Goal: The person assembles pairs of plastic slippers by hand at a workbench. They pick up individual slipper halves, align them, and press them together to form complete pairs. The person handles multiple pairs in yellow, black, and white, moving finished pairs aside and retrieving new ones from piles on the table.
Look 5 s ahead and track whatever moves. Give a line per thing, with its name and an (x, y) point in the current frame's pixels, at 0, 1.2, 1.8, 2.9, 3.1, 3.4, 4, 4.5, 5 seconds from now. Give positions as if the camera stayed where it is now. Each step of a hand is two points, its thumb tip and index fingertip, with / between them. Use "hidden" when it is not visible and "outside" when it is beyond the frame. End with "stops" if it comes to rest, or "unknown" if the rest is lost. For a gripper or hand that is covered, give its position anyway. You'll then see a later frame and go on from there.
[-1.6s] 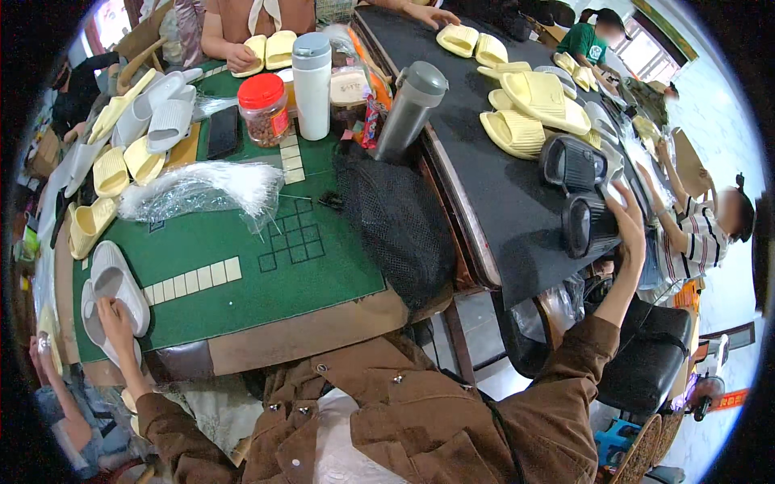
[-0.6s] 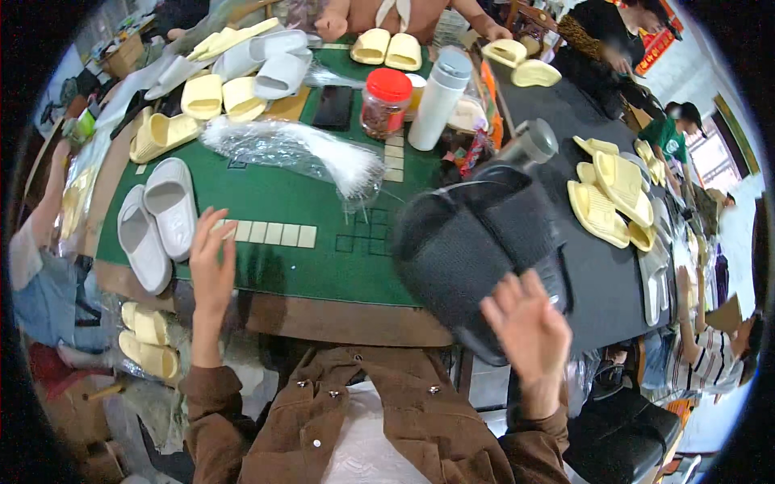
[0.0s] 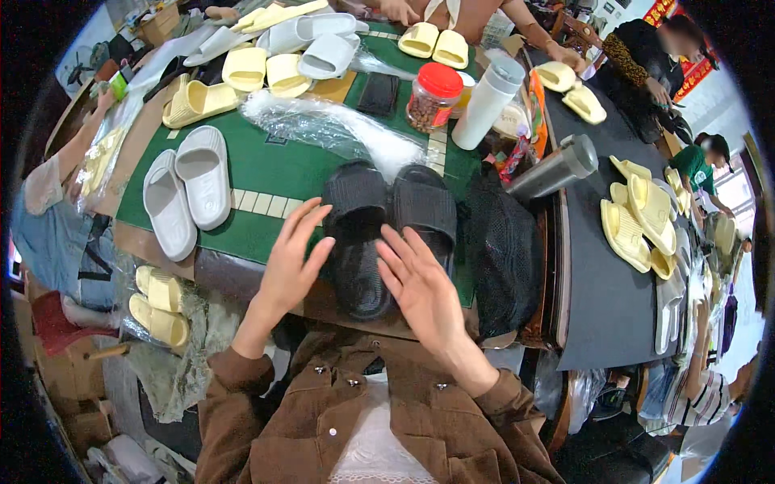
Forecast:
pair of black slippers: (390, 230) (392, 266) (388, 267) (389, 269) (389, 268) (387, 268) (387, 268) (383, 271) (377, 258)
pair of white slippers: (186, 189) (186, 189) (186, 189) (186, 189) (186, 189) (186, 189) (171, 179) stops
thin clear plastic tie: hidden hidden (429, 187) (598, 251) (571, 240) (413, 271) (426, 255) (469, 231) (461, 263)
left hand: (327, 240)/(325, 207) (355, 256)/(351, 217) (375, 272)/(381, 233) (373, 273)/(379, 233) (373, 272)/(380, 232) (354, 267)/(352, 225) (205, 212)/(204, 200) (292, 240)/(293, 210) (368, 310)/(386, 271)
right hand: (419, 259)/(402, 226) (430, 289)/(458, 245) (443, 191)/(442, 185) (619, 278)/(622, 260) (573, 271)/(569, 266) (458, 274)/(446, 272) (428, 295)/(419, 289) (436, 285)/(457, 252) (440, 304)/(449, 278)

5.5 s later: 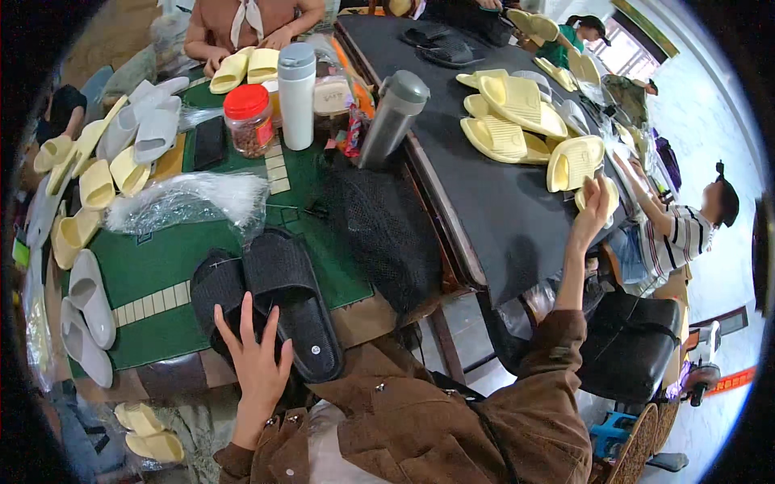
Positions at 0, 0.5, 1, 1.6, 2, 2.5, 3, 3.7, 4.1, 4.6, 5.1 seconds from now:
pair of black slippers: (260, 296) (254, 303) (258, 306) (251, 305) (246, 311) (229, 322) (198, 335) (79, 331) (72, 340) stops
pair of yellow slippers: (584, 175) (576, 179) (561, 187) (512, 209) (513, 206) (511, 196) (510, 196) (511, 194) (511, 197) (349, 274) (282, 288)
left hand: (279, 342)/(272, 312) (279, 347)/(269, 317) (286, 342)/(274, 314) (267, 338)/(256, 304) (266, 350)/(252, 315) (263, 342)/(250, 316) (219, 336)/(212, 322) (83, 326)/(65, 320) (122, 328)/(104, 310) (166, 319)/(161, 297) (178, 324)/(176, 304)
right hand: (599, 189)/(598, 174) (597, 182)/(598, 176) (582, 174)/(572, 176) (562, 210)/(545, 203) (554, 226)/(562, 204) (536, 199)/(541, 200) (534, 196)/(535, 189) (534, 201)/(534, 204) (524, 199)/(522, 189) (381, 261)/(376, 239) (301, 272)/(301, 276)

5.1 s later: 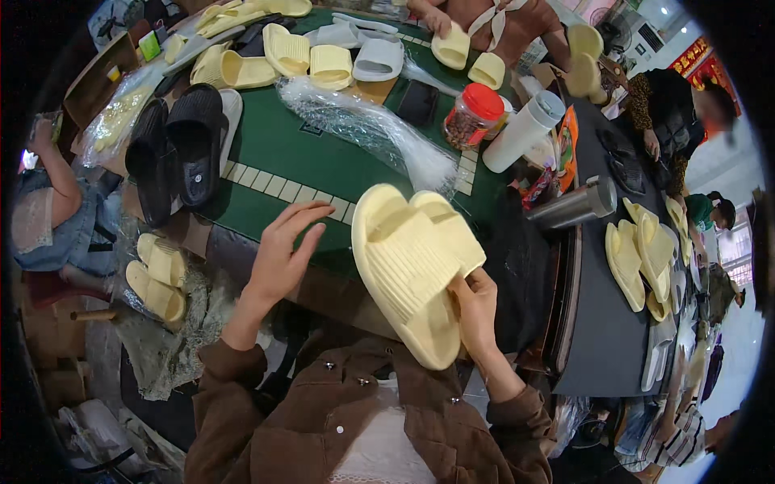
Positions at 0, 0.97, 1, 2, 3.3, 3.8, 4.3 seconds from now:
left hand: (319, 226)/(329, 208) (369, 260)/(381, 225) (372, 261)/(382, 225) (429, 209)/(433, 181) (430, 180)/(432, 156) (432, 176)/(439, 159) (430, 170)/(437, 153)
right hand: (450, 268)/(444, 270) (446, 298)/(432, 296) (450, 298)/(437, 296) (452, 197)/(456, 192) (440, 193)/(448, 193) (446, 185)/(452, 185) (455, 179)/(459, 184)

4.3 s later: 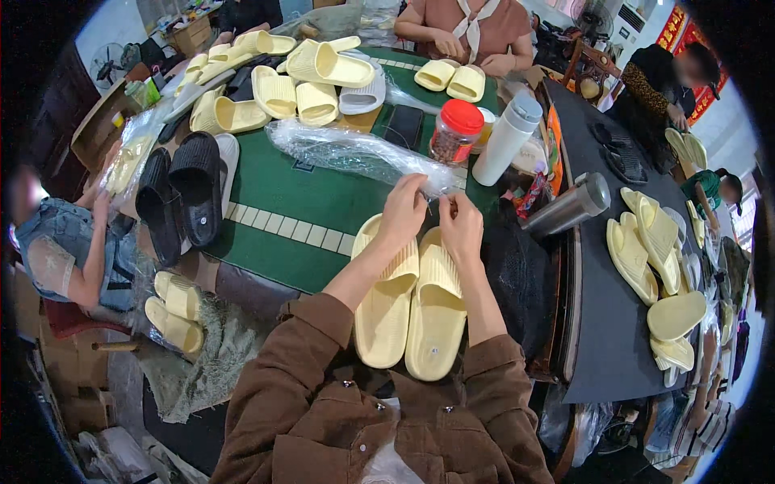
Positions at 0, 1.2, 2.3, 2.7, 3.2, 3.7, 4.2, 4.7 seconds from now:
pair of yellow slippers: (674, 330) (674, 330) (674, 330) (675, 328) (688, 331) (640, 289) (630, 287) (620, 293)
thin clear plastic tie: (436, 200) (436, 197) (646, 362) hidden hidden hidden hidden hidden
left hand: (418, 193)/(423, 175) (425, 200)/(431, 183) (412, 195)/(422, 173) (413, 196)/(423, 178) (416, 197)/(425, 183) (418, 198)/(427, 184) (431, 210)/(447, 198) (405, 306)/(422, 288)
right hand: (443, 199)/(448, 203) (440, 200)/(444, 202) (665, 360)/(661, 359) (677, 350)/(664, 360) (697, 347)/(695, 343) (681, 330)/(667, 325) (631, 329)/(628, 329) (610, 333)/(613, 335)

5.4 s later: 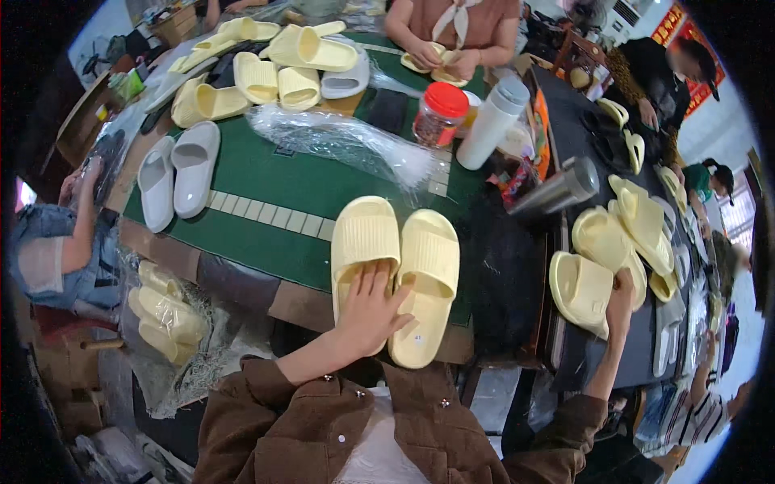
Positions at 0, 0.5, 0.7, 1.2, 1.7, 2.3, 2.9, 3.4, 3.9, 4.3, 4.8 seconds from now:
pair of yellow slippers: (395, 281) (333, 263) (305, 248) (176, 162) (172, 171) stops
pair of yellow slippers: (596, 272) (593, 306) (593, 305) (594, 305) (576, 312) (398, 267) (380, 272) (388, 281) stops
left hand: (407, 317)/(411, 278) (341, 288)/(336, 254) (311, 264)/(306, 237) (182, 166)/(176, 153) (194, 189)/(188, 167) (268, 221)/(273, 199) (376, 243)/(378, 211) (399, 269)/(403, 239) (404, 273)/(406, 242) stops
right hand: (608, 275)/(612, 277) (610, 311)/(610, 309) (607, 312)/(609, 308) (606, 314)/(608, 308) (591, 327)/(593, 319) (407, 261)/(418, 277) (451, 266)/(441, 263) (439, 157)/(435, 156) (436, 192)/(436, 194) (421, 181)/(431, 183) (406, 192)/(417, 199)

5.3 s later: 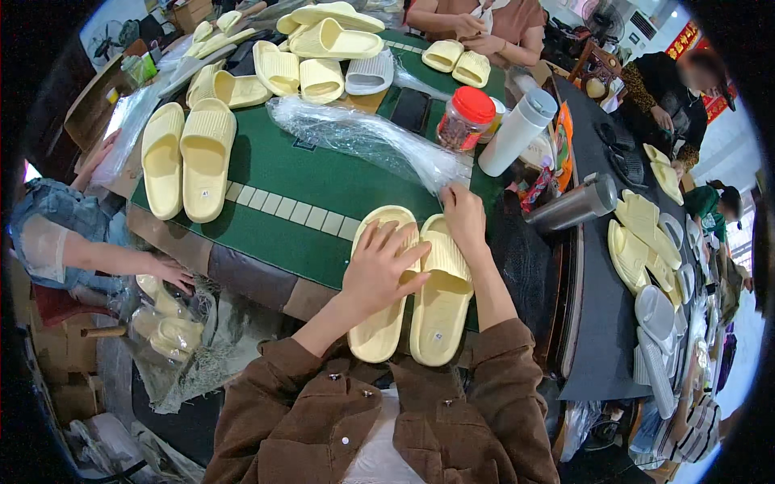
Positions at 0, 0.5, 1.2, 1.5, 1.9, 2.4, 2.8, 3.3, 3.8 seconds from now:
thin clear plastic tie: hidden hidden (443, 188) (425, 207) (427, 212) (428, 215) (423, 213) (427, 219) (427, 219)
left hand: (426, 276)/(426, 246) (427, 275)/(426, 246) (425, 275)/(424, 246) (426, 276)/(423, 244) (425, 274)/(421, 239) (418, 223)/(423, 212) (408, 210)/(409, 209) (421, 221)/(417, 218) (422, 221)/(413, 220)
right hand: (445, 188)/(448, 194) (434, 190)/(448, 197) (450, 187)/(458, 181) (429, 216)/(430, 213) (432, 224)/(434, 223) stops

